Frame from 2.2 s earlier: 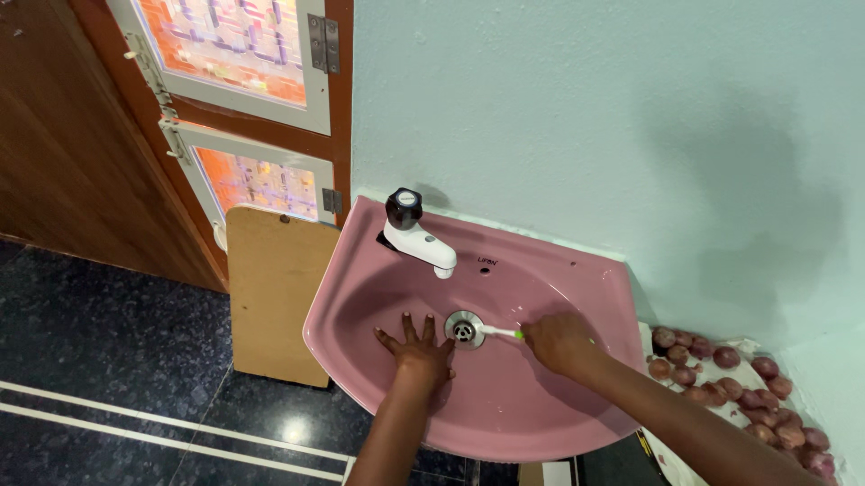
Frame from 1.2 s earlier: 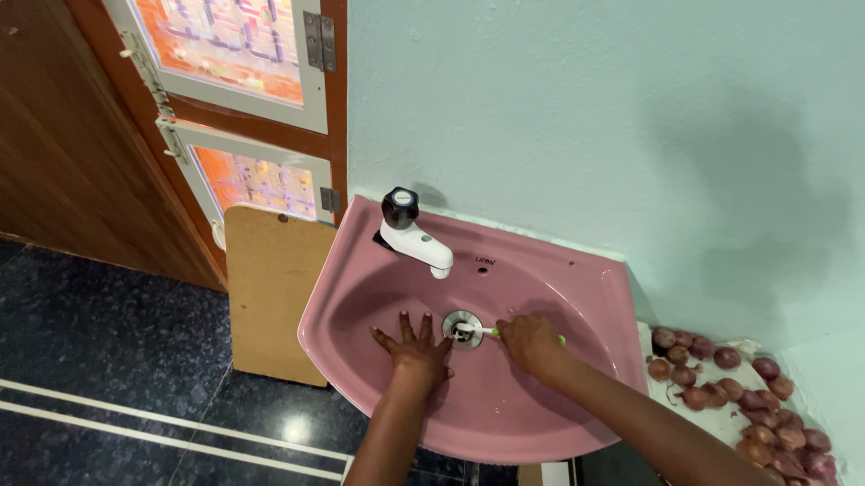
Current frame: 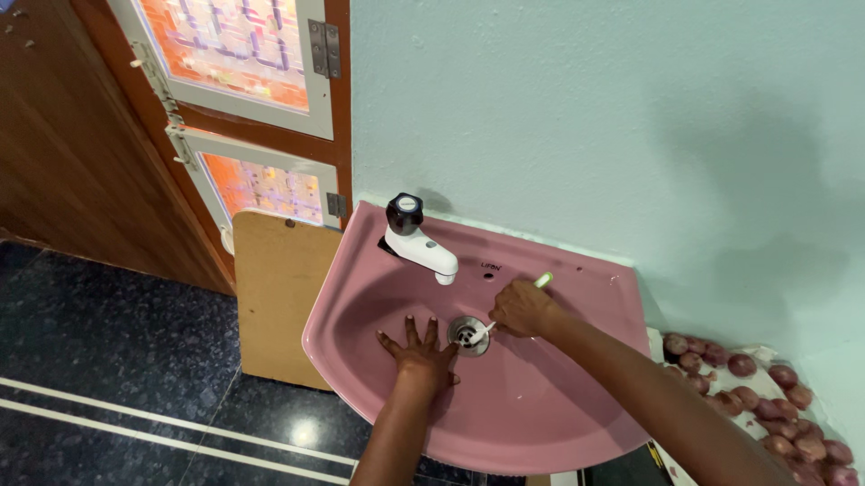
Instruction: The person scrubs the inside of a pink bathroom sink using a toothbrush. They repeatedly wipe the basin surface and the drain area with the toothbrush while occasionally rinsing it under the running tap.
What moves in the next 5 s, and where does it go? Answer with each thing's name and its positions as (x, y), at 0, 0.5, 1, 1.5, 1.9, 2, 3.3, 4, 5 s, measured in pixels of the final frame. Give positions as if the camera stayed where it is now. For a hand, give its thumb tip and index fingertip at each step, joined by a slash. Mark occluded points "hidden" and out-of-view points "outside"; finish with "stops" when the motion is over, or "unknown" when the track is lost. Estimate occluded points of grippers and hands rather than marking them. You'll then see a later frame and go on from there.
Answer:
white and green toothbrush: (510, 311) (511, 360) (518, 345) (517, 338) (519, 335) (518, 340) (516, 351) (507, 351) (502, 309)
right hand: (498, 330)/(509, 318) (485, 352)/(500, 367) (489, 349)/(513, 359) (499, 349)/(515, 352) (499, 347)/(516, 344) (500, 351)/(510, 347) (489, 347)/(489, 348) (483, 353)/(485, 352) (490, 319)/(492, 318)

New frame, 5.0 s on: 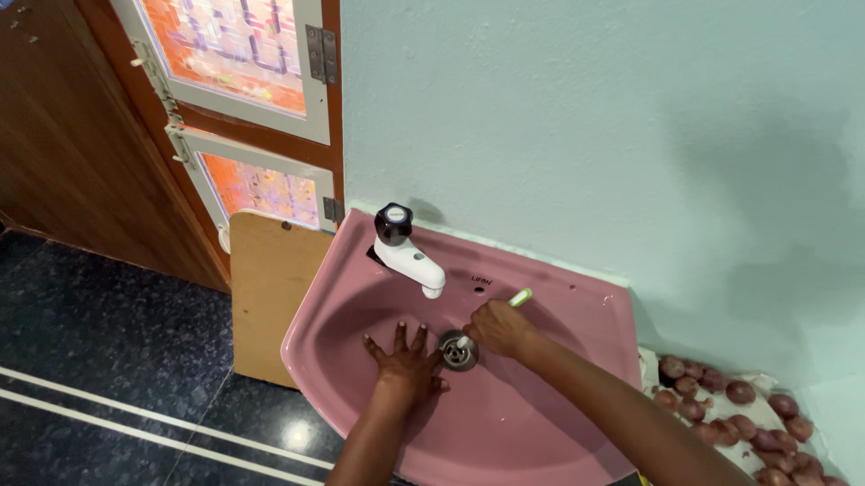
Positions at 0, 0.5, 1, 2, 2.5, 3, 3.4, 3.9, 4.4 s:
white and green toothbrush: (495, 320) (502, 372) (510, 362) (515, 340) (518, 349) (509, 333) (515, 353) (499, 311) (504, 329)
right hand: (481, 331)/(484, 329) (479, 362)/(483, 366) (477, 361)/(486, 364) (492, 345)/(485, 337) (499, 354)/(493, 349) (492, 350)/(494, 347) (485, 351)/(490, 351) (488, 329)/(482, 335) (481, 340)/(478, 340)

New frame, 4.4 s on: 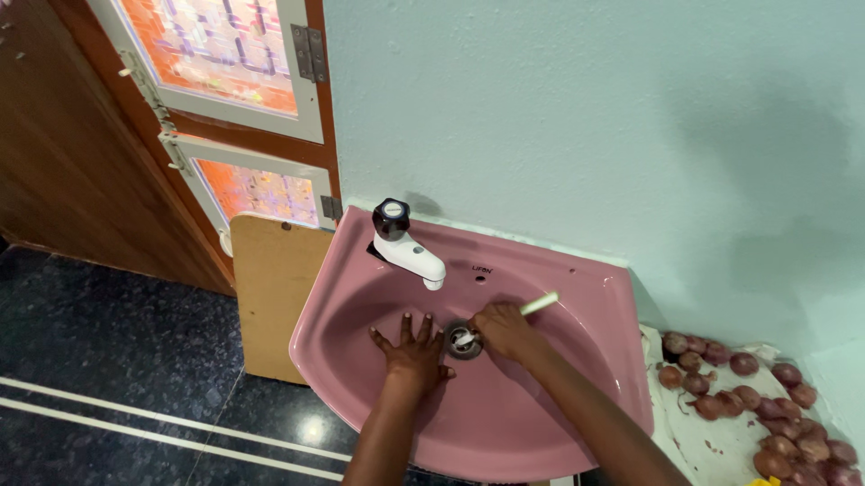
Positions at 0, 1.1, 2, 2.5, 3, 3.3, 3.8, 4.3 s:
white and green toothbrush: (507, 319) (508, 316) (514, 358) (499, 355) (490, 363) (481, 369) (485, 369) (477, 374)
right hand: (484, 331)/(481, 330) (483, 328)/(481, 325) (533, 370)/(527, 360) (503, 370)/(502, 371) (490, 369)/(507, 383) (478, 373)/(498, 390) (480, 375)/(504, 396) (475, 383)/(496, 398)

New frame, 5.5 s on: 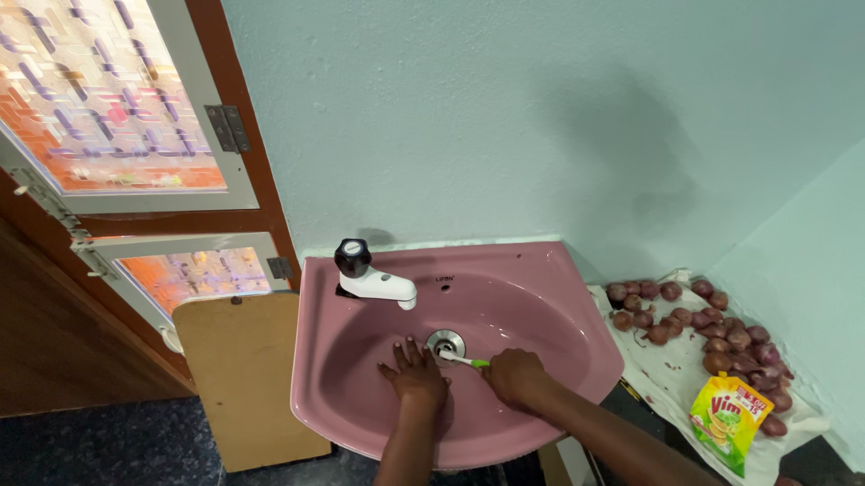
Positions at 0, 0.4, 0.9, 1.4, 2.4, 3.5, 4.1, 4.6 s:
white and green toothbrush: (482, 364) (488, 350) (488, 316) (490, 349) (491, 353) (488, 363) (521, 362) (467, 345)
right hand: (483, 371)/(502, 377) (506, 367)/(502, 362) (485, 322)/(485, 324) (486, 353)/(481, 347) (483, 355)/(482, 353) (478, 367)/(478, 359) (512, 369)/(514, 360) (465, 357)/(466, 356)

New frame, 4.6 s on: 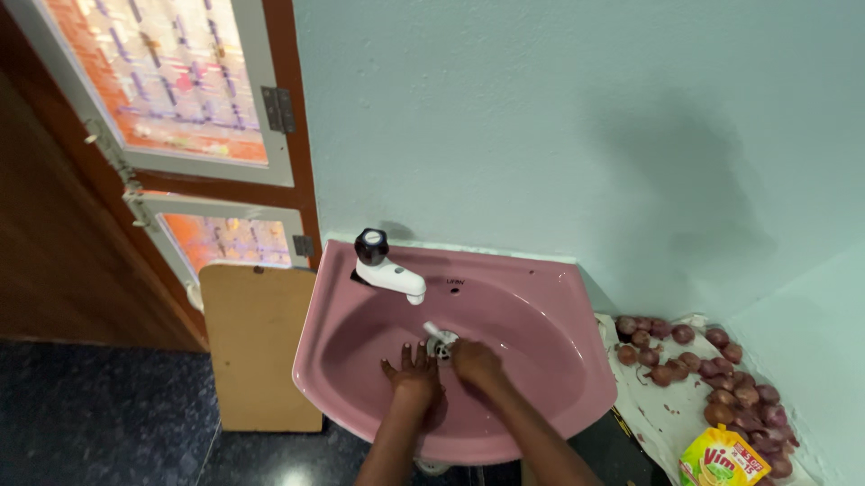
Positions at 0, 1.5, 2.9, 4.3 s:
white and green toothbrush: (462, 351) (444, 348) (554, 337) (508, 384)
left hand: (442, 392)/(432, 356) (422, 393)/(406, 363) (475, 396)/(431, 346) (436, 361)/(433, 337)
right hand: (459, 362)/(460, 362) (438, 348)/(443, 354) (556, 349)/(558, 348) (492, 384)/(513, 394)

